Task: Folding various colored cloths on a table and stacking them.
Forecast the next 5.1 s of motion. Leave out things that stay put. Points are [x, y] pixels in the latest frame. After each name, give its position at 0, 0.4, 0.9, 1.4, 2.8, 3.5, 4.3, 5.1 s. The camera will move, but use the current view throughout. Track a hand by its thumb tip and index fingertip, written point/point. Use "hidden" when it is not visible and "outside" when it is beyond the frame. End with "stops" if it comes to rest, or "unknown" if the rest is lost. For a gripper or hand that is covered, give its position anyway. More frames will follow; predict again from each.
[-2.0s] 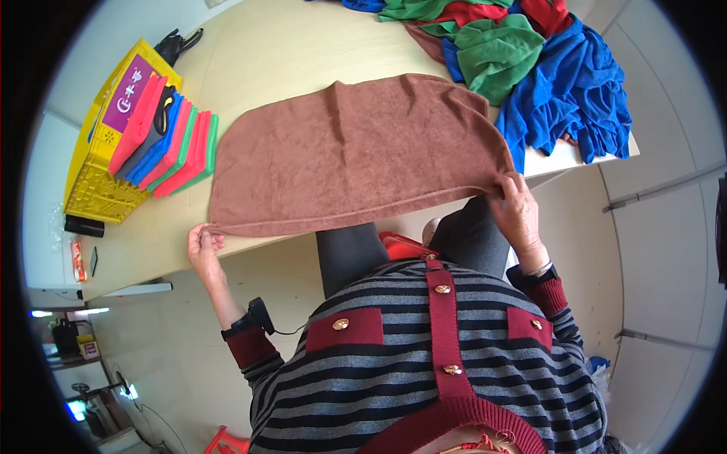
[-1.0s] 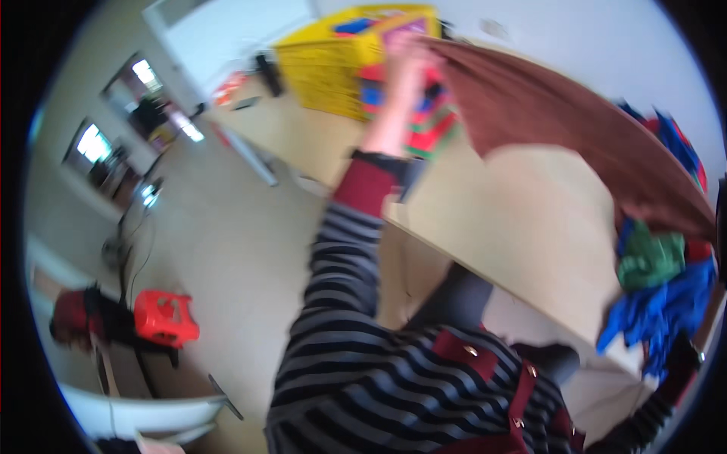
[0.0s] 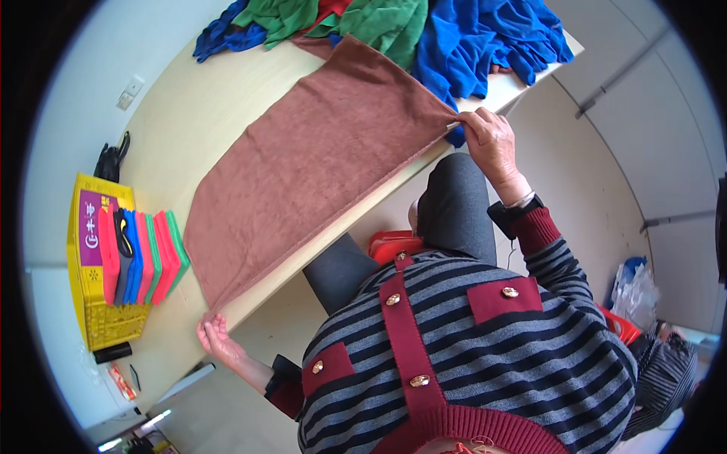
brown towel: [312, 168] [310, 166] [289, 190] [289, 191] [220, 167] [241, 142] [275, 165] [278, 150]
left hand: [207, 323]/[205, 316] [198, 314]/[196, 306] [272, 180]/[269, 177] [293, 178]/[281, 169] [134, 277]/[123, 275] [112, 186]/[113, 180] [254, 265]/[251, 259] [201, 228]/[198, 223]
right hand: [470, 124]/[465, 118] [450, 111]/[445, 103] [293, 169]/[275, 157] [300, 179]/[273, 160] outside outside [380, 150]/[373, 147] [332, 208]/[324, 210]

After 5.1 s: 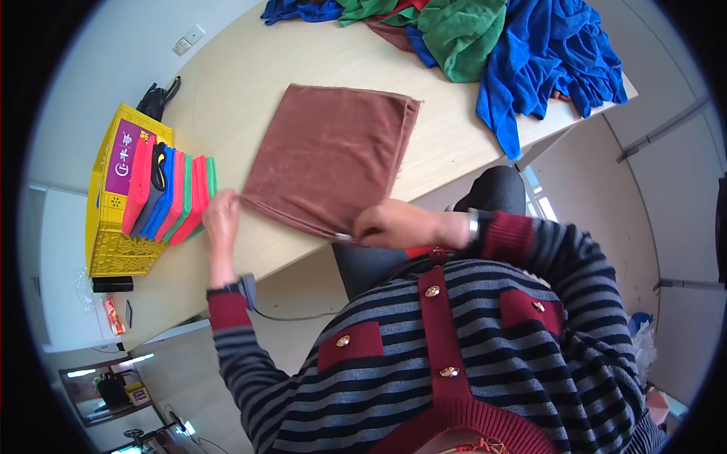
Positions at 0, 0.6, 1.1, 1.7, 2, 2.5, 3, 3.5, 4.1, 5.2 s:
brown towel: [332, 157] [319, 151] [317, 145] [322, 145] [320, 146] [328, 146] [333, 104] [231, 93] [334, 145] [345, 147]
left hand: [235, 200]/[233, 195] [288, 185]/[278, 171] [394, 136]/[387, 128] [400, 133]/[398, 130] [404, 139]/[404, 134] [311, 70]/[309, 66] [217, 43]/[220, 36] [100, 105]/[100, 94] [299, 34]/[299, 32] [317, 224]/[314, 216]
right hand: [366, 244]/[358, 241] [381, 170]/[375, 156] [412, 130]/[415, 122] [408, 124]/[405, 126] [405, 126]/[400, 131] [411, 140]/[403, 134] [436, 77]/[427, 64] outside [424, 140]/[422, 137] [407, 181]/[391, 152]

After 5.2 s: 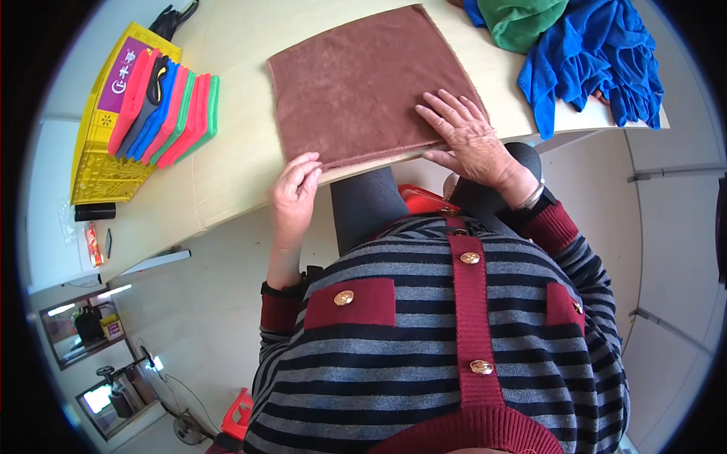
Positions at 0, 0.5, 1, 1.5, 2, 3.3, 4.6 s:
brown towel: [369, 91] [359, 92] [362, 92] [362, 96] [372, 93] [364, 97] [391, 85]
left hand: [319, 171]/[318, 161] [306, 175]/[304, 170] [280, 165]/[281, 155] [299, 194]/[303, 182] [305, 196]/[309, 184] [287, 77]/[289, 63] [413, 24]/[420, 8]
right hand: [430, 142]/[419, 107] [446, 132]/[433, 111] [466, 108]/[452, 95] [475, 134]/[466, 122] [479, 136]/[472, 125] [396, 135]/[387, 105] [392, 140]/[388, 106]

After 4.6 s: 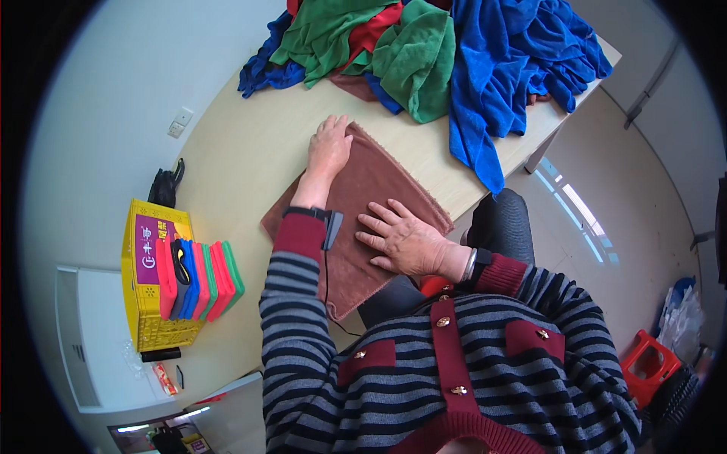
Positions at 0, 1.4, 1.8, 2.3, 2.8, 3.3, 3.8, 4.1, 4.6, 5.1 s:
brown towel: [358, 210] [350, 223] [344, 239] [341, 212] [335, 216] [336, 225] stops
left hand: [352, 139]/[350, 120] [338, 313]/[332, 300] [311, 326]/[307, 315] [278, 235]/[278, 235] [291, 263]/[272, 258] [291, 273]/[266, 267] [336, 258]/[316, 239] [324, 264]/[301, 248] [361, 271]/[339, 246] [297, 264]/[284, 270]
right hand: [375, 261]/[361, 233] [451, 223]/[422, 209] [443, 215]/[432, 212] [368, 149]/[374, 140] [392, 171]/[396, 156] [406, 176]/[399, 158] [375, 262]/[350, 237] [404, 237]/[385, 204] [398, 267]/[376, 237] [348, 232]/[329, 198]

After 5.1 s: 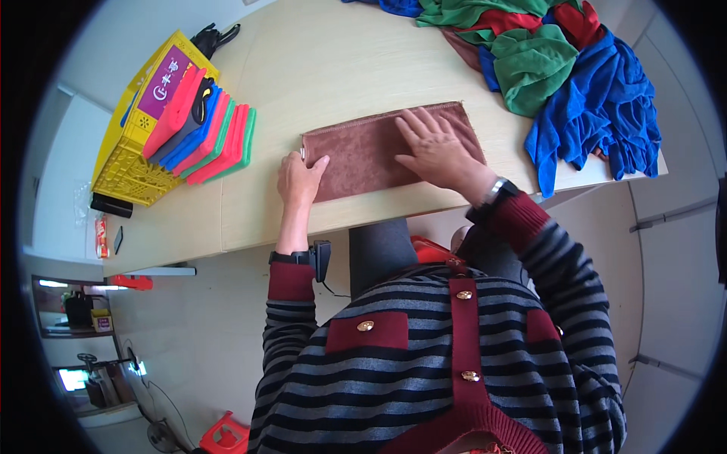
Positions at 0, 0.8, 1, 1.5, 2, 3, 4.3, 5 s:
brown towel: [389, 150] [372, 153] [388, 150] [415, 154] [400, 152] [408, 153] stops
left hand: [321, 162]/[302, 163] [340, 115]/[328, 78] [373, 107]/[363, 73] [442, 120]/[436, 102] [413, 169]/[402, 129] [395, 370]/[397, 346] unknown
right hand: [401, 156]/[402, 117] [369, 162]/[370, 131] [377, 196]/[372, 162] [409, 225]/[400, 201] [410, 148]/[413, 122] [430, 160]/[429, 133] [428, 160]/[426, 133] [434, 177]/[432, 143]

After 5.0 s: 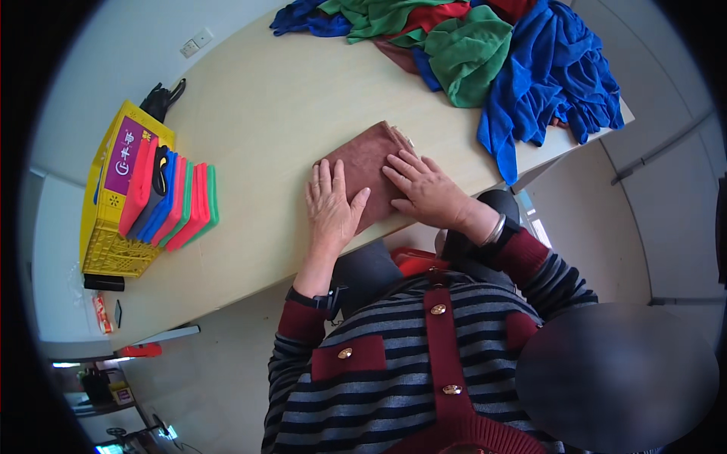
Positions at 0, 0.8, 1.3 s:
brown towel: [368, 176] [362, 179] [325, 250]
left hand: [364, 186]/[338, 160] [340, 202]/[311, 188] [313, 270]/[315, 265]
right hand: [395, 196]/[385, 162] [372, 168]/[374, 136] [326, 235]/[312, 202]

